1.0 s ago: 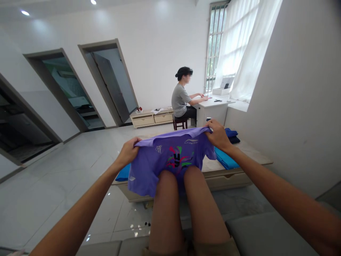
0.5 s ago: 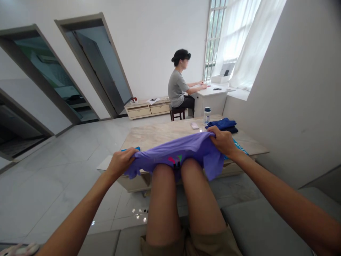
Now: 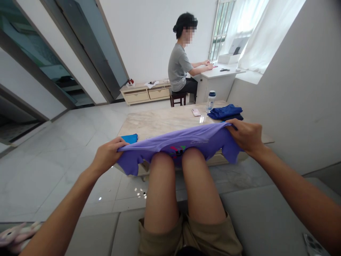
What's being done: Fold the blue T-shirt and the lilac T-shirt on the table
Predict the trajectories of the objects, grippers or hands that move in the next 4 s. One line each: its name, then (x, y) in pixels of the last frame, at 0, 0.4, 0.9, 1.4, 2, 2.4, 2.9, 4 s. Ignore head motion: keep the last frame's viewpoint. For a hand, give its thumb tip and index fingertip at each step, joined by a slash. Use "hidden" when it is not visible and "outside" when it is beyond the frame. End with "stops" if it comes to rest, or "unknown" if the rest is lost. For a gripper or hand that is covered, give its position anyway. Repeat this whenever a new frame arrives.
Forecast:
lilac T-shirt: (176, 143) (170, 141) (174, 140) (174, 142) (173, 140) (172, 138) (171, 139) (168, 137)
left hand: (123, 147)/(128, 147) (117, 146)/(121, 143) (142, 134)/(140, 133) (157, 145)/(155, 140) (155, 135)/(151, 131) (157, 136)/(154, 131) (156, 148)/(154, 145) (168, 147)/(167, 148)
right hand: (224, 122)/(224, 122) (227, 130)/(223, 130) (198, 122)/(198, 121) (190, 139)/(192, 134) (184, 127)/(185, 123) (181, 129)/(181, 124) (184, 145)/(185, 138) unknown

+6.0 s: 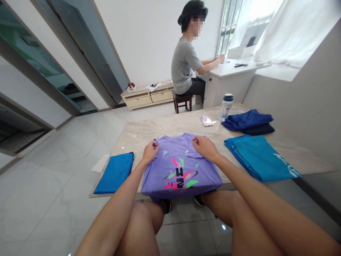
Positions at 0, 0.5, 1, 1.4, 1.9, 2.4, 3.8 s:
lilac T-shirt: (179, 166) (181, 164) (180, 165) (181, 165) (183, 165) (178, 155) (180, 166)
left hand: (158, 147)/(157, 146) (170, 163)/(172, 155) (170, 158)/(170, 153) (172, 153)/(172, 152) (162, 144)/(158, 139) (154, 125)/(151, 126) (175, 175)/(178, 175)
right hand: (194, 142)/(192, 142) (190, 155)/(190, 153) (189, 162)/(187, 159) (193, 157)/(191, 153) (195, 141)/(195, 134) (188, 117)/(190, 116) (210, 152)/(209, 153)

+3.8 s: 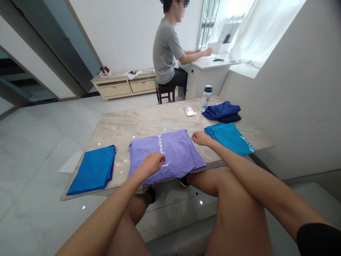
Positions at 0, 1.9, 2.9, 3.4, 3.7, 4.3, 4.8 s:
lilac T-shirt: (166, 154) (150, 164) (151, 162) (149, 164) (150, 164) (138, 147) (135, 146)
left hand: (162, 162)/(165, 163) (152, 170)/(150, 169) (136, 162)/(132, 162) (132, 159)/(130, 162) (146, 157)/(140, 158) (128, 146)/(129, 144) (119, 144)/(116, 139)
right hand: (193, 139)/(192, 140) (151, 144)/(155, 140) (162, 150)/(165, 151) (162, 159)/(164, 158) (160, 158)/(162, 156) (151, 137)/(155, 126) (151, 130)/(155, 123)

